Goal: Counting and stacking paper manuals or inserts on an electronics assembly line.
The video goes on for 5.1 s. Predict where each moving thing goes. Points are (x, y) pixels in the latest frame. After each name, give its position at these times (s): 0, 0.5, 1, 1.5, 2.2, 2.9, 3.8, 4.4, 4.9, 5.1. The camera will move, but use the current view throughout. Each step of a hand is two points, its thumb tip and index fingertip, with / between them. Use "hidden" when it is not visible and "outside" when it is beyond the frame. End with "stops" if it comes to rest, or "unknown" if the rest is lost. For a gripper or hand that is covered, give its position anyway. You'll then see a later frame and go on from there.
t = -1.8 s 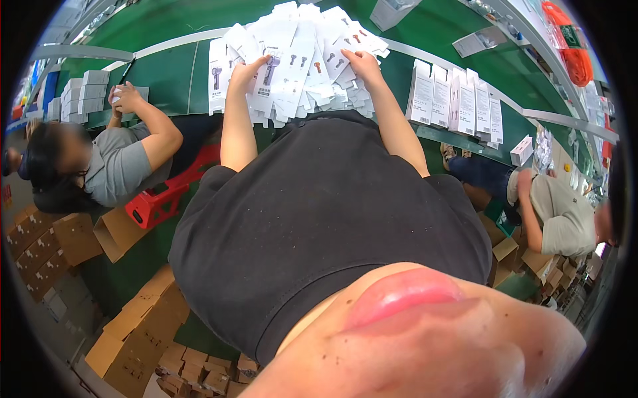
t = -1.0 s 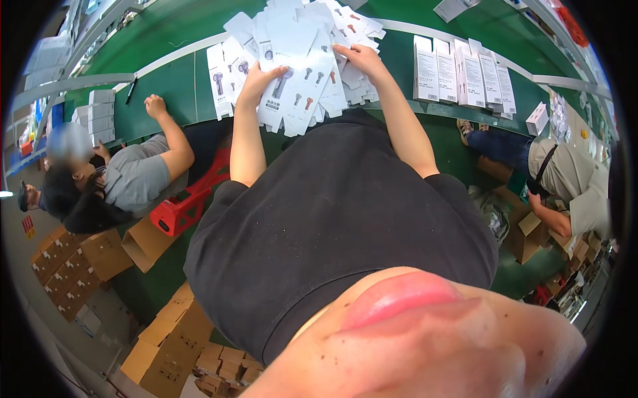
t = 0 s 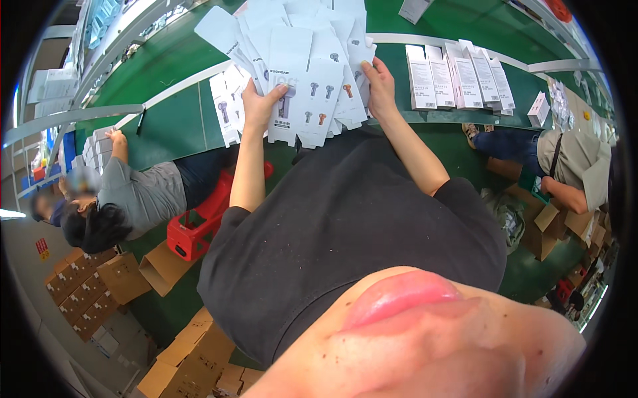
white printed product box: hidden hidden hidden hidden (312, 75) (318, 86) (359, 72) (368, 85) (345, 109) (417, 83)
left hand: (284, 89)/(271, 78) (306, 97)/(295, 79) (278, 87)/(270, 82) (309, 93)/(284, 71) (297, 127)/(306, 101) (302, 103)/(296, 77) (350, 71)/(348, 42) (355, 97)/(360, 78) (342, 123)/(341, 107) (296, 126)/(265, 96)
right hand: (362, 67)/(363, 57) (344, 63)/(359, 46) (328, 58)/(343, 22) (348, 82)/(358, 65) (351, 108)/(357, 89) (324, 119)/(316, 69) (371, 72)/(365, 44) (375, 94)/(366, 59) (355, 147)/(364, 109) (408, 95)/(431, 84)

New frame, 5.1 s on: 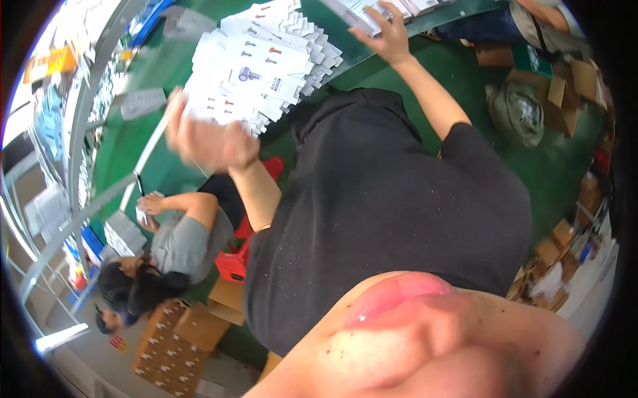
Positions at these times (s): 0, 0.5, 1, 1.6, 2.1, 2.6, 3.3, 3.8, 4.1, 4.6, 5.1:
white printed product box: (354, 12) (359, 1) outside outside outside outside stops
white printed product box: (254, 72) (254, 72) (254, 72) (254, 72) (256, 70) (280, 52) (290, 72) (393, 28) (431, 22) (396, 39) (389, 3)
left hand: (238, 119)/(187, 112) (250, 291)/(212, 292) (240, 202)/(196, 186) (284, 103)/(269, 91) (296, 101)/(284, 74) (283, 109)/(274, 78) (298, 85)/(281, 35) (397, 51)/outside (413, 45)/(402, 13) (363, 52)/(342, 35) (396, 25)/outside
right hand: (354, 28)/(369, 5) (353, 31)/(347, 17) (366, 23)/(366, 15) (374, 18)/(374, 4) (378, 20)/(376, 6) (307, 84)/(305, 32) (326, 104)/(288, 36) (375, 74)/outside (407, 57)/outside (389, 72)/(368, 17) (412, 1)/outside

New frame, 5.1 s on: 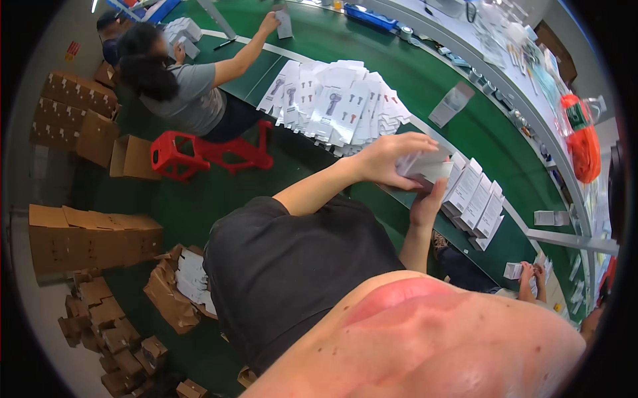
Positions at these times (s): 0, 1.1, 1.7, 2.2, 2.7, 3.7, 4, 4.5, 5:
white printed product box: (425, 164) (362, 145) (373, 148) (375, 137) (452, 180) stops
white printed product box: hidden (341, 106) (341, 106) (341, 106) (341, 108) (376, 119) (385, 158) (380, 176) (337, 160)
left hand: (413, 179)/(429, 144) (351, 141)/(368, 129) (358, 146)/(371, 138) (362, 154)/(373, 134) (321, 144)/(337, 125) (337, 122)/(346, 111) (334, 138)/(351, 124) (339, 143)/(361, 132) (325, 151)/(351, 136)
right hand: (437, 181)/(443, 155) (363, 149)/(377, 135) (374, 151)/(384, 133) (369, 161)/(385, 142) (441, 185)/(457, 179) (357, 131)/(384, 104) (332, 146)/(347, 104) (328, 160)/(360, 120) (317, 178)/(343, 134)

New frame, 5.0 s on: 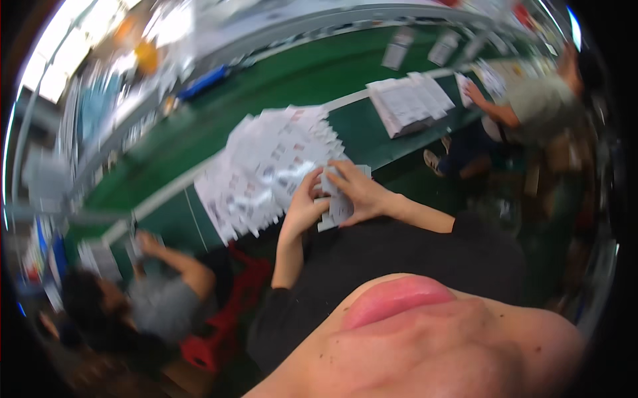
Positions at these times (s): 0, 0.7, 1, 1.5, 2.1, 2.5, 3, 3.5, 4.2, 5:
white printed product box: (341, 196) (321, 179) (322, 191) (310, 192) (327, 176) (327, 167) (345, 160) (429, 99) hidden hidden
left hand: (325, 203)/(322, 171) (332, 197)/(305, 175) (315, 187)/(308, 163) (297, 195)/(291, 175) (324, 186)/(316, 169) (324, 175)/(321, 158) (347, 182)/(327, 147) (308, 193)/(295, 168) (298, 195)/(298, 173) (281, 210)/(288, 190)
right hand: (343, 224)/(325, 175) (329, 181)/(320, 144) (332, 188)/(315, 160) (315, 183)/(300, 164) (330, 174)/(313, 161) (334, 166)/(322, 150) (349, 155)/(344, 133) (426, 111)/(430, 96) (385, 126)/(385, 113) (381, 147)/(383, 139)

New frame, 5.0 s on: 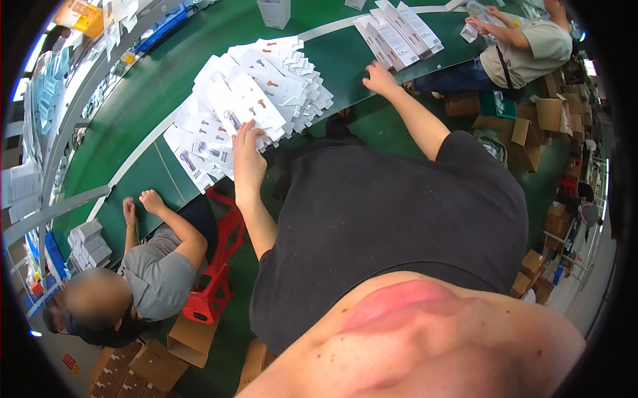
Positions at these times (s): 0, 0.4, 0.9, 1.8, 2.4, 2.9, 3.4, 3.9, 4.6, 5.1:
white printed product box: (244, 107) (311, 100) (286, 134) (333, 86) (367, 89) (370, 60) (386, 50) (405, 47) stops
white printed product box: hidden hidden (241, 106) (241, 106) (241, 106) (239, 109) (264, 98) (310, 100) (341, 72) (342, 82)
left hand: (256, 151)/(262, 128) (291, 153)/(288, 121) (291, 138)/(283, 111) (310, 90)/(306, 68) (341, 112)/(329, 81) (264, 142)/(253, 119) (253, 144)/(247, 124) (285, 113)/(274, 92) (333, 76)/(327, 50) (333, 89)/(336, 77)
right hand: (364, 78)/(366, 69) (307, 140)/(302, 95) (318, 155)/(306, 107) (326, 82)/(312, 65) (347, 99)/(339, 71) (363, 68)/(362, 59) (372, 64)/(377, 54) (316, 129)/(304, 74) (352, 70)/(337, 47) (347, 84)/(330, 60)

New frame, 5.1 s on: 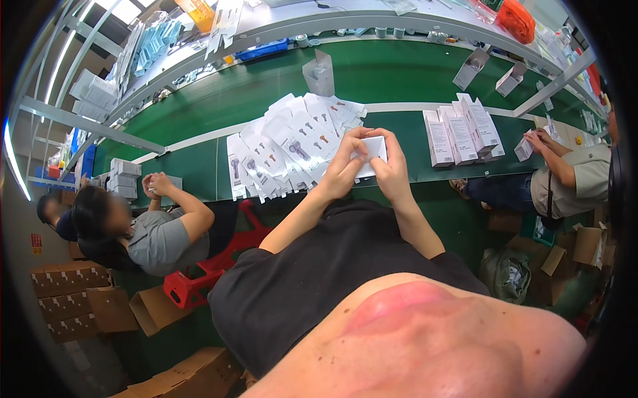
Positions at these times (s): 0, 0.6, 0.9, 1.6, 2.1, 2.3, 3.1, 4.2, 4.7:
white printed product box: (370, 156) (388, 129) (424, 139) stops
white printed product box: (304, 142) (304, 142) (307, 143) (364, 169) (355, 165) (361, 152) (360, 149) (357, 157) (356, 163)
left hand: (363, 161)/(369, 151) (355, 169)/(354, 140) (326, 173)/(324, 148) (338, 196)/(358, 162) (332, 179)/(341, 145) (342, 158)/(339, 120) (354, 149)/(359, 127) (352, 165)/(357, 152) (352, 171)/(358, 156)
right hand: (376, 160)/(370, 135) (389, 158)/(398, 140) (419, 165)/(431, 152) (354, 192)/(372, 141) (348, 192)/(358, 142) (357, 182)/(372, 132) (373, 148)/(371, 129) (365, 165)/(364, 140) (366, 168)/(359, 147)

